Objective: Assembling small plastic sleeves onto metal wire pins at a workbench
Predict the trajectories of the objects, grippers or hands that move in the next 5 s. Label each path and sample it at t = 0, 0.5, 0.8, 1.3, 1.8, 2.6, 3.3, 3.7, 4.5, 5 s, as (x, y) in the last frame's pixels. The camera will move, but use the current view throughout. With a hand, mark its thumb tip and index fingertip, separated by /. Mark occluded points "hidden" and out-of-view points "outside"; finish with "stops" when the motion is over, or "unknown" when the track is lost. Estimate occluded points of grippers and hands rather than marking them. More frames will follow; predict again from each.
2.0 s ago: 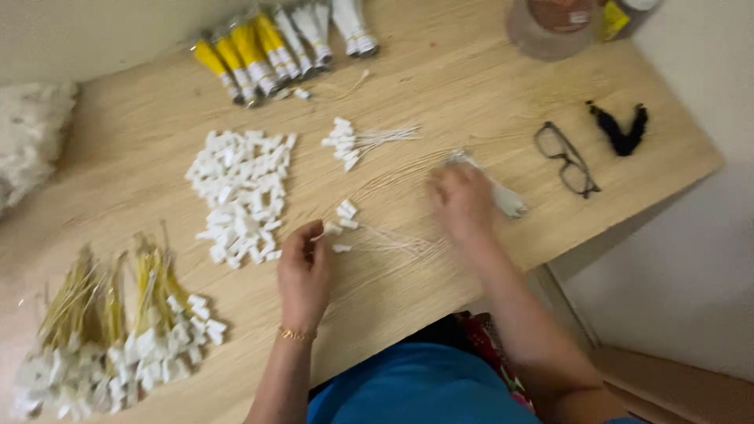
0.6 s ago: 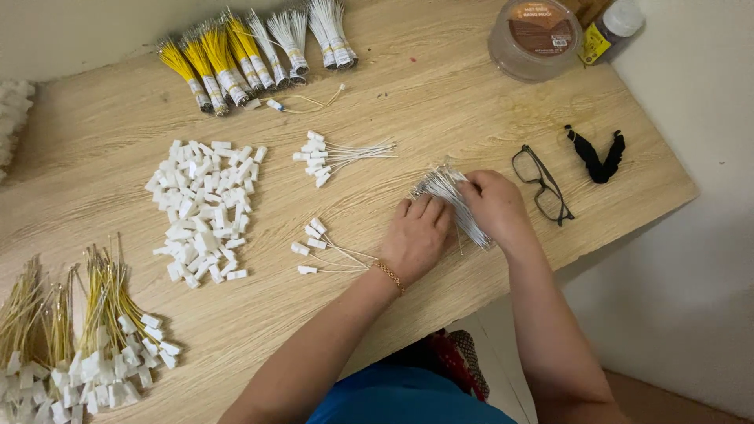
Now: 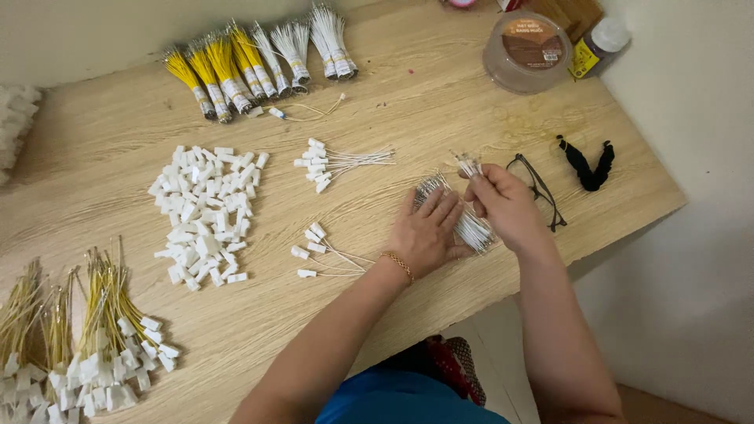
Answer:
small bunch of white wires: (471, 172) (425, 214) (347, 269) (323, 297) (325, 281) (315, 293) (321, 305) (319, 306) (316, 306) (318, 293)
white plastic sleeve: (237, 278) (237, 278) (237, 278) (237, 278) hidden hidden (293, 298) (290, 300) (300, 297) (302, 287)
left hand: (473, 255)/(462, 204) (383, 184)/(392, 155) (313, 254)/(337, 227) (233, 289)/(227, 274) (246, 286)/(249, 279) (288, 300)/(293, 294) (291, 306)/(291, 290) (278, 306)/(281, 287) (284, 296)/(290, 285) (299, 287)/(301, 280)
right hand: (480, 181)/(469, 182) (428, 224)/(416, 219) (351, 282)/(345, 281) (317, 304)/(321, 310) (311, 287)/(319, 299) (305, 299)/(313, 315) (306, 315)/(308, 307) (306, 315)/(308, 306) (305, 312)/(306, 303) (320, 297)/(318, 291)

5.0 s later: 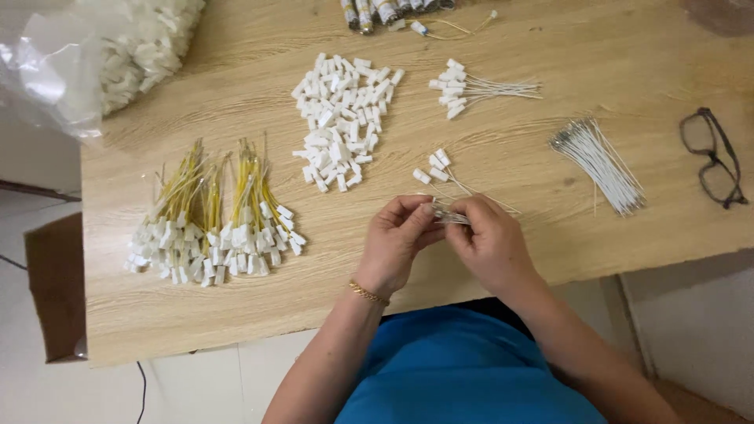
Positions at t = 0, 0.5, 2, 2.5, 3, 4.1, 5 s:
small bunch of white wires: (450, 216) (513, 164) (467, 206) (472, 204) (471, 209) (443, 211) (471, 180)
white plastic sleeve: (429, 208) (429, 189) hidden hidden hidden hidden (419, 196)
white plastic sleeve: hidden hidden hidden (432, 198) (431, 205) (425, 205) (417, 204)
left hand: (430, 206)/(430, 201) (433, 184)/(418, 163) (434, 201)/(438, 201) (432, 206)/(436, 179) (430, 206)/(432, 189) (427, 192)/(430, 188) (385, 189)/(387, 168)
right hand: (451, 220)/(451, 213) (507, 167)/(494, 170) (448, 212)/(451, 205) (457, 204)/(457, 201) (455, 216)/(459, 212) (448, 217)/(448, 211) (464, 185)/(460, 177)

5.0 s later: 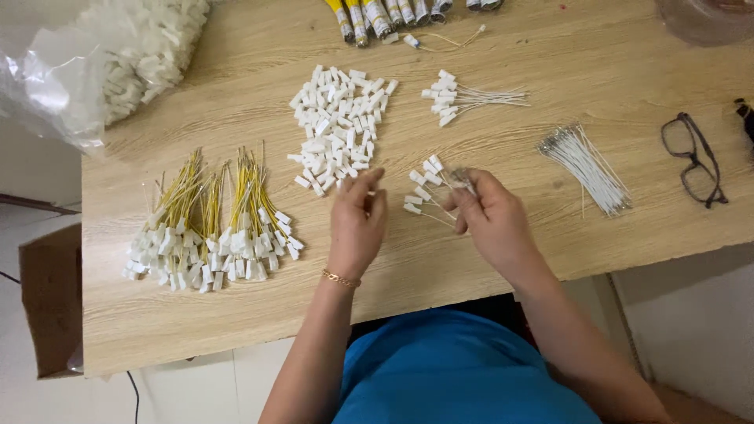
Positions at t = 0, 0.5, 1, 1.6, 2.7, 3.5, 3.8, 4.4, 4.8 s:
small bunch of white wires: (463, 184) (458, 203) (463, 194) (462, 206) (461, 210) (449, 207) (447, 210) (479, 186) (473, 185)
white plastic sleeve: (340, 189) (340, 189) (340, 189) (340, 189) (340, 189) (340, 189) (340, 189) (340, 189) (362, 192)
left hand: (381, 194)/(382, 174) (431, 200)/(433, 197) (428, 196)/(432, 200) (412, 197)/(417, 186) (414, 204)/(410, 194) (415, 207)/(411, 197) (420, 206)/(414, 200) (407, 201)/(406, 191) (354, 186)/(348, 174)
right hand: (457, 188)/(453, 181) (446, 207)/(446, 210) (449, 199)/(451, 205) (442, 209)/(443, 208) (448, 217)/(448, 214) (441, 214)/(443, 208) (441, 215)/(443, 212) (475, 177)/(464, 179) (471, 182)/(463, 183)

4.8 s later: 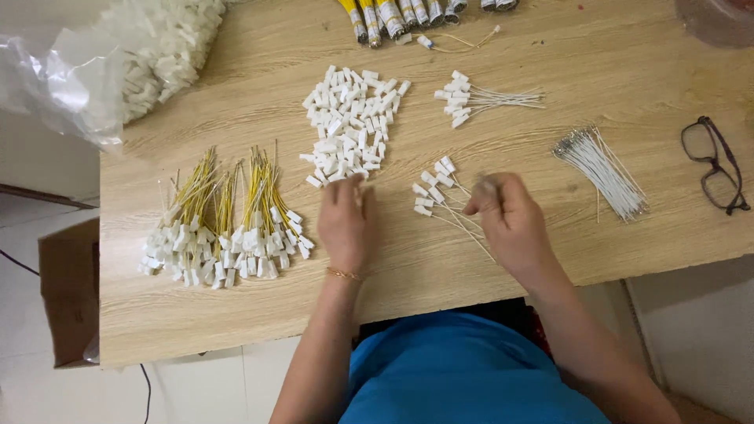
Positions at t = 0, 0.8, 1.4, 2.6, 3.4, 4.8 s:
small bunch of white wires: (487, 188) (464, 206) (466, 213) (465, 201) (477, 195) (457, 209)
white plastic sleeve: (374, 193) (432, 203) (435, 208) (433, 206) (421, 211) hidden
left hand: (365, 187)/(359, 175) (435, 211)/(433, 189) (437, 214)/(440, 197) (432, 211)/(439, 202) (318, 185)/(318, 181) (431, 207)/(434, 207)
right hand: (484, 185)/(476, 186) (447, 203)/(448, 213) (456, 221)/(461, 221) (466, 203)/(466, 210) (472, 200)/(472, 194) (451, 214)/(448, 215)

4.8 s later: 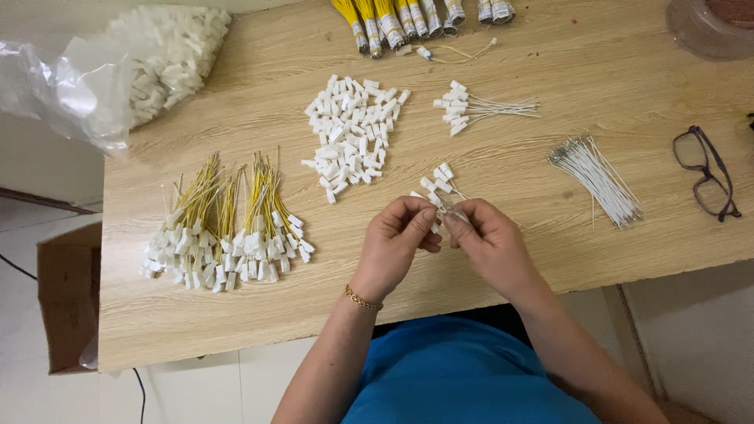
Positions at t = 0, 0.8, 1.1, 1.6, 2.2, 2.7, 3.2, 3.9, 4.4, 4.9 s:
small bunch of white wires: (455, 213) (461, 216) (461, 217) (461, 218) (452, 224) (525, 188) (477, 194) (466, 200) (473, 198) (477, 211)
left hand: (430, 212)/(433, 211) (417, 205)/(419, 198) (416, 205)/(417, 198) (424, 207)/(425, 201) (430, 211)/(428, 205) (425, 205)/(427, 201) (372, 142)/(358, 131) (412, 178)/(416, 168) (439, 202)/(441, 202) (427, 196)/(428, 192)
right hand: (449, 218)/(446, 219) (456, 219)/(452, 218) (457, 223)/(455, 219) (452, 224)/(453, 224) (447, 227)/(449, 226) (525, 180)/(516, 179) (479, 196)/(478, 203) (464, 208)/(466, 209) (471, 201)/(467, 207) (460, 211)/(461, 212)

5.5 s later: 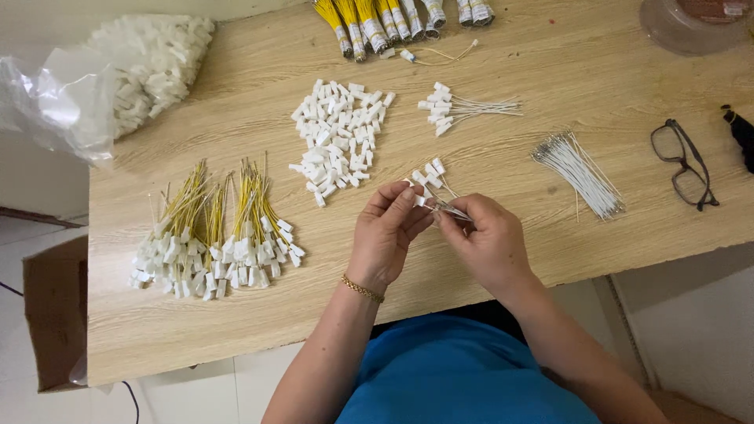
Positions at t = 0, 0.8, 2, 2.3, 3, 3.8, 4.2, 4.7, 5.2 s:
white plastic sleeve: (421, 201) (427, 206) (409, 217) hidden hidden hidden hidden hidden hidden
left hand: (409, 192)/(408, 187) (421, 196)/(416, 192) (364, 166)/(359, 162) (431, 200)/(427, 189) (424, 199)/(429, 196) (419, 209)/(422, 195) (412, 203)/(419, 196) (421, 201)/(428, 191) (422, 196)/(428, 190)
right hand: (441, 213)/(449, 212) (441, 216)/(441, 212) (454, 204)/(452, 201) (449, 206)/(446, 205) (444, 205)/(447, 207) (452, 211)/(453, 210) (444, 216)/(449, 214) (440, 223)/(447, 218) (442, 215)/(449, 217)

